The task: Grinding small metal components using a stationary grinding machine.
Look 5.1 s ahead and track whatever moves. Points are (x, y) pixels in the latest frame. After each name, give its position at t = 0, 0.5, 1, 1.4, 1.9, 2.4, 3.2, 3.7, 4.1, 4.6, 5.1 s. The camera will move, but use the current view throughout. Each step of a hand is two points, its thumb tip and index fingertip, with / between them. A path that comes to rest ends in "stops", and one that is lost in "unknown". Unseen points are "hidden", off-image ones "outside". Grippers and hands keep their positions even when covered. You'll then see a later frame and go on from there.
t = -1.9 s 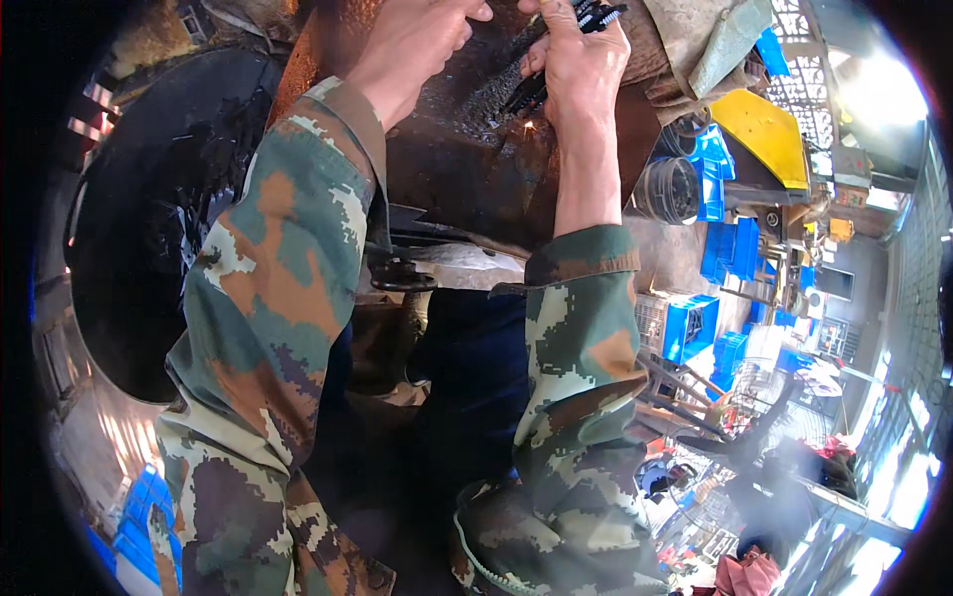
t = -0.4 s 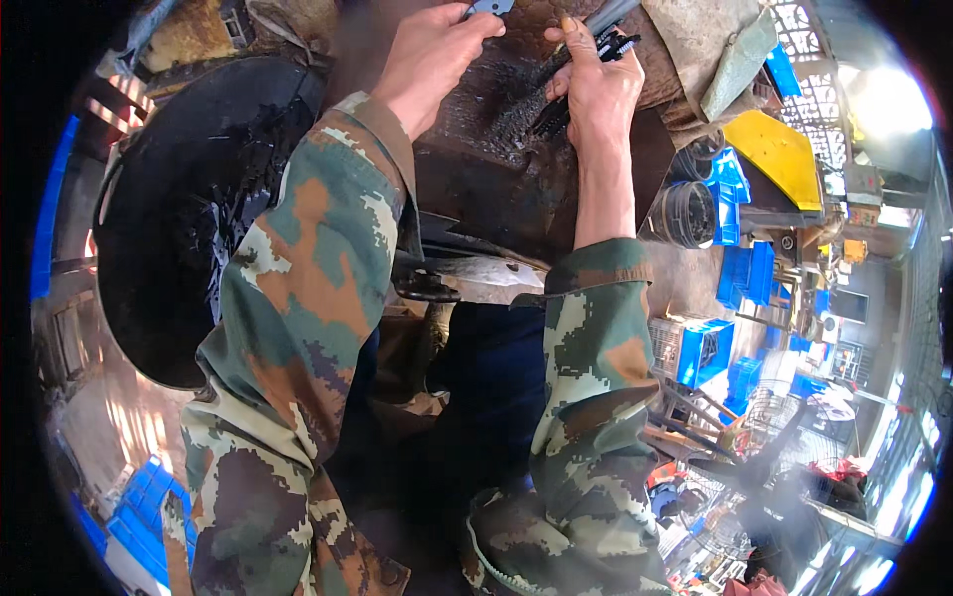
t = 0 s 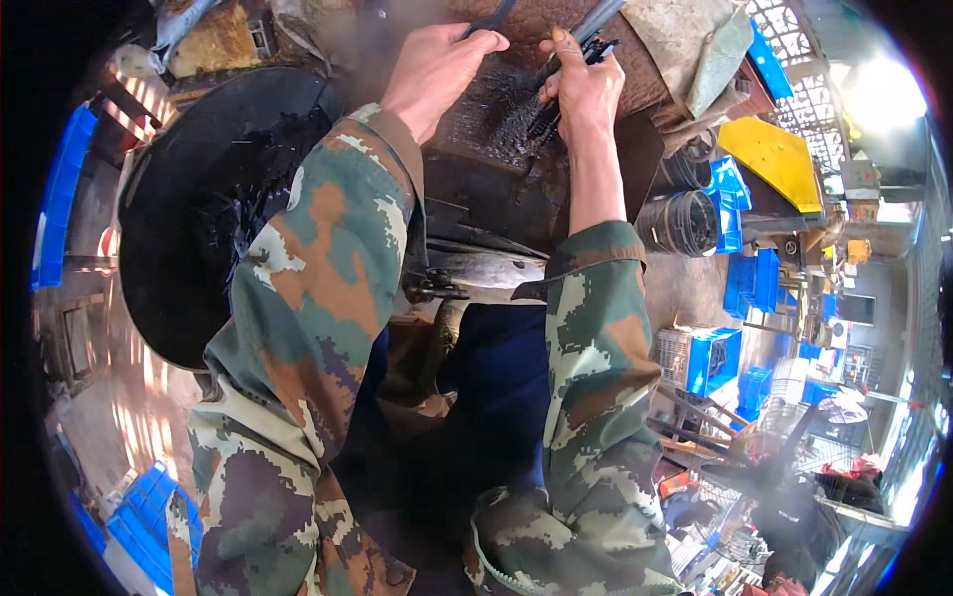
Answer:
bundle of dark metal blades: (573, 82) (555, 188) (535, 245) (592, 154) (571, 160) (572, 192) (598, 216) (503, 278) (567, 216) (595, 85) (597, 80)
hinged grinding jig with steel handle: (581, 33) (543, 196) (489, 281) (489, 281) (489, 281) (489, 281) (489, 281) (494, 277) (545, 173) (587, 46) (595, 36)
dark metal blade: (488, 21) (504, 50) (474, 122) (504, 84) (504, 80) (474, 131) hidden hidden hidden hidden hidden
dark metal blade: hidden hidden hidden (536, 128) (566, 111) (555, 147) hidden hidden hidden hidden hidden
left hand: (513, 39)/(503, 49) (496, 72)/(481, 83) (453, 129)/(451, 126) (489, 104)/(483, 114) (488, 99)/(487, 114) (452, 135)/(462, 133) (465, 110)/(461, 106) (468, 79)/(464, 75) (498, 60)/(497, 59) (529, 81)/(532, 80) (569, 115)/(559, 101)
right hand: (559, 34)/(559, 43) (504, 204)/(513, 177) (516, 264)/(506, 234) (570, 132)/(557, 131) (556, 118)/(553, 125) (591, 137)/(570, 145) (619, 162)/(613, 170) (498, 289)/(487, 257) (523, 188)/(531, 167) (578, 43)/(583, 48) (581, 40)/(588, 46)

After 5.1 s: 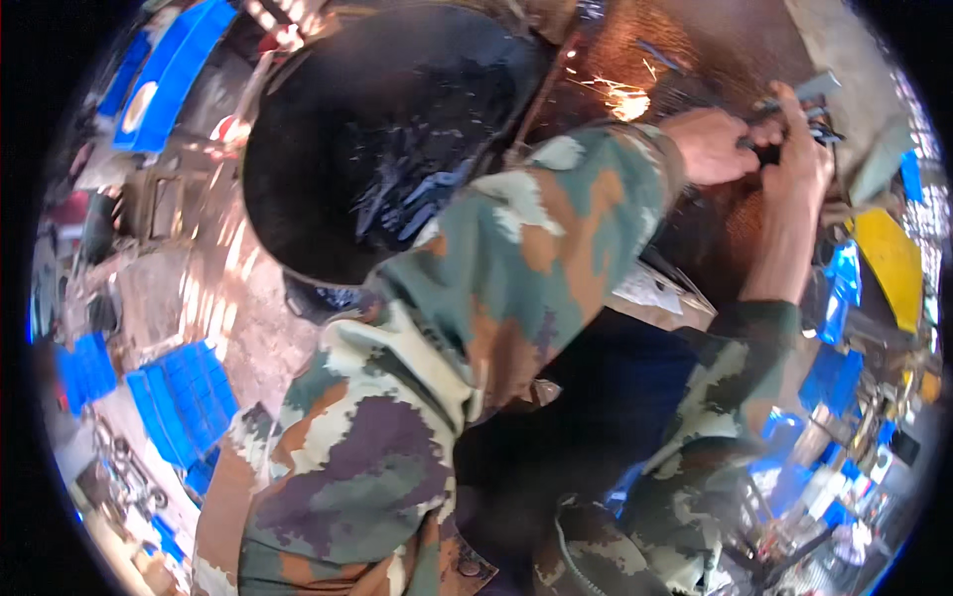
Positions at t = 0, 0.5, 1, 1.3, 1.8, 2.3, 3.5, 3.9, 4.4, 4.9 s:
bundle of dark metal blades: (782, 137) (772, 191) (743, 212) (749, 235) (744, 218) (760, 228) (798, 257) (763, 339) (675, 572) (560, 588)
left hand: (752, 163)/(740, 143) (758, 216)/(735, 219) (729, 241)/(708, 252) (737, 258)/(723, 268) (758, 239)/(744, 255) (771, 264)/(759, 272) (802, 294)/(782, 306) (769, 317)/(764, 319) (766, 249)/(752, 262) (741, 188)/(731, 197)
right hand: (776, 92)/(779, 99) (811, 146)/(795, 147) (821, 170)/(788, 144) (842, 191)/(807, 142) (814, 179)/(806, 141) (850, 206)/(820, 148) (765, 305)/(756, 298) (763, 350)/(764, 327) (658, 584)/(647, 582) (553, 587)/(546, 590)

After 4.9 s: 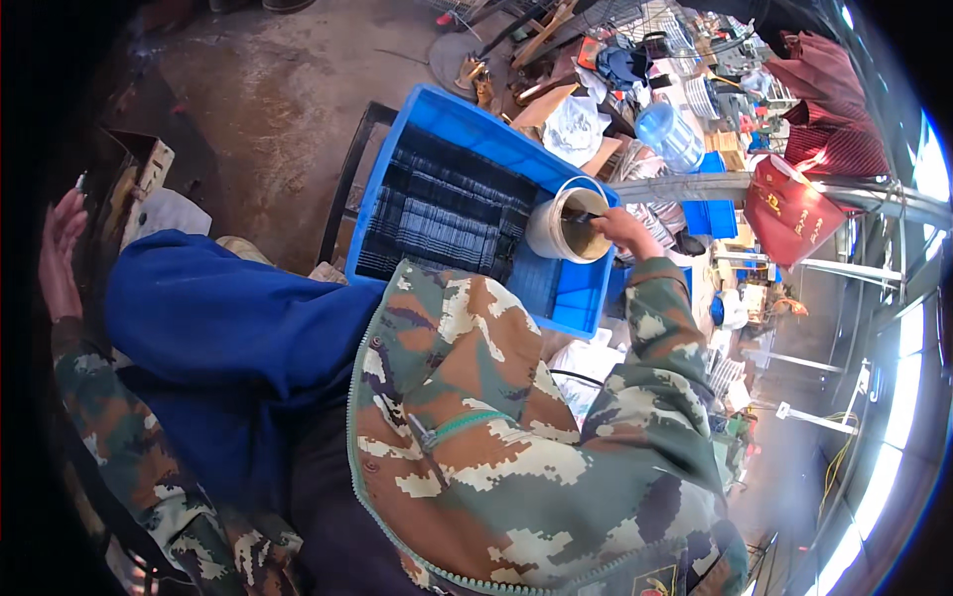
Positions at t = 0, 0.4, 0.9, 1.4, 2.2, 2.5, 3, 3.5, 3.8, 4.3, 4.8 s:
bundle of dark metal blades: (584, 218) (569, 221) (598, 225) (522, 238) (507, 242) (507, 241) (505, 240) (505, 240) hidden hidden hidden
right hand: (591, 221)/(598, 229) (566, 230)/(570, 232) (604, 243)/(592, 253) (527, 252)/(518, 263) (500, 250)/(499, 271) (500, 254)/(510, 266) (513, 248)/(509, 241) (524, 242)/(516, 241) (467, 181)/(459, 180) unknown

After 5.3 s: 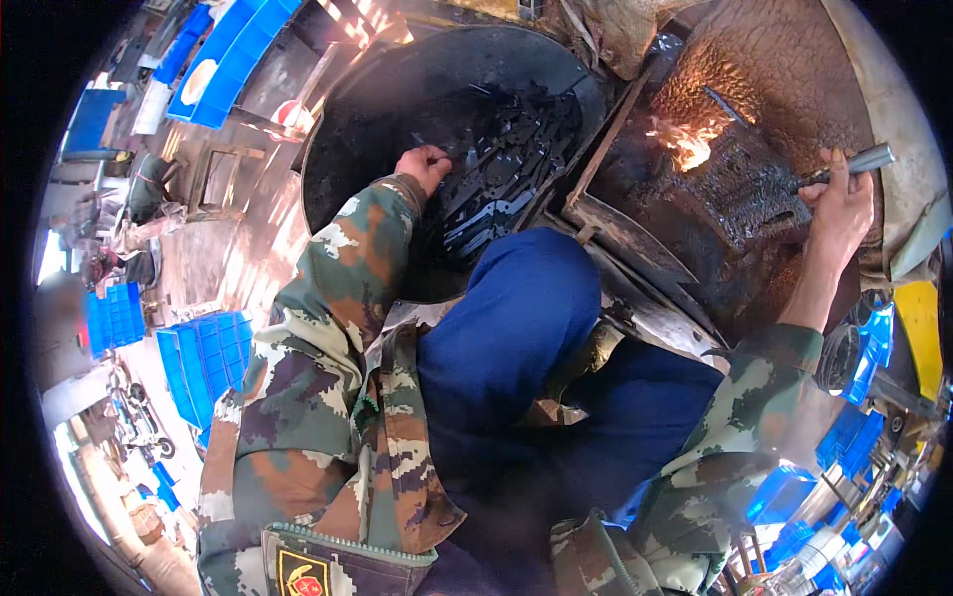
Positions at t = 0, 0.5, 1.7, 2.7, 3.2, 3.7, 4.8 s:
hinged grinding jig with steel handle: (849, 165) (838, 153) (852, 163) (856, 166) (837, 238) (680, 362) (679, 364)
dark metal blade: hidden (404, 97) (758, 158) (783, 131) (772, 123) (728, 161) (732, 181)
left hand: (448, 163)/(441, 157) (413, 95)/(415, 97) (774, 138)/(779, 141) (790, 167)/(776, 167) (788, 162)/(783, 165) (724, 177)/(710, 160) (739, 171)/(724, 179)
right hand: (838, 151)/(831, 154) (830, 144)/(826, 149) (832, 154)/(834, 151) (833, 148)/(833, 153) (809, 221)/(808, 213) (684, 359)/(681, 325) (796, 236)/(790, 216)

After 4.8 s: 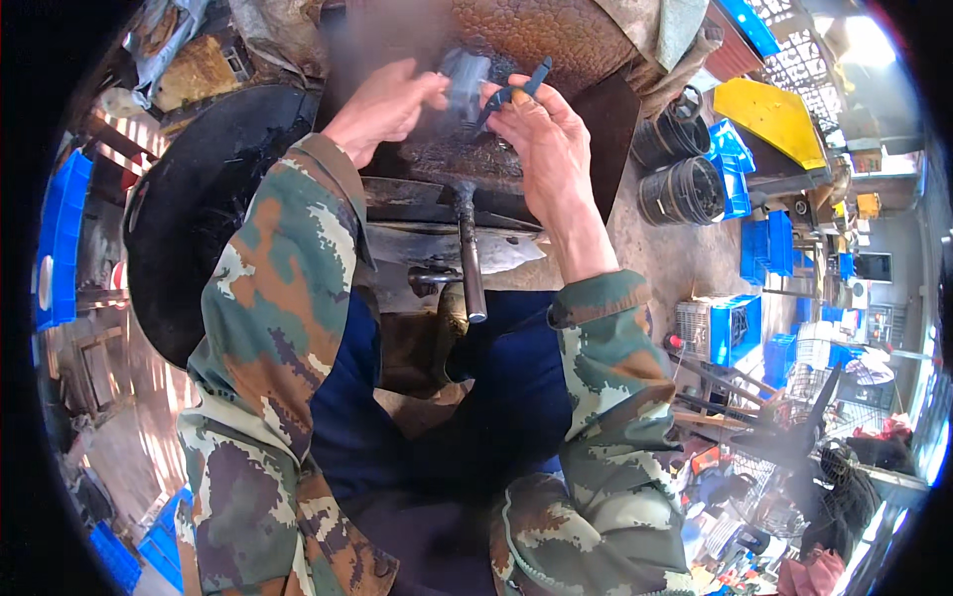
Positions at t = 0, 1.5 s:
dark metal blade: (514, 94) (528, 132)
dark metal blade: (444, 92) (463, 99)
left hand: (442, 80)/(438, 96) (452, 110)/(450, 123)
right hand: (521, 91)/(511, 81) (542, 115)/(529, 105)

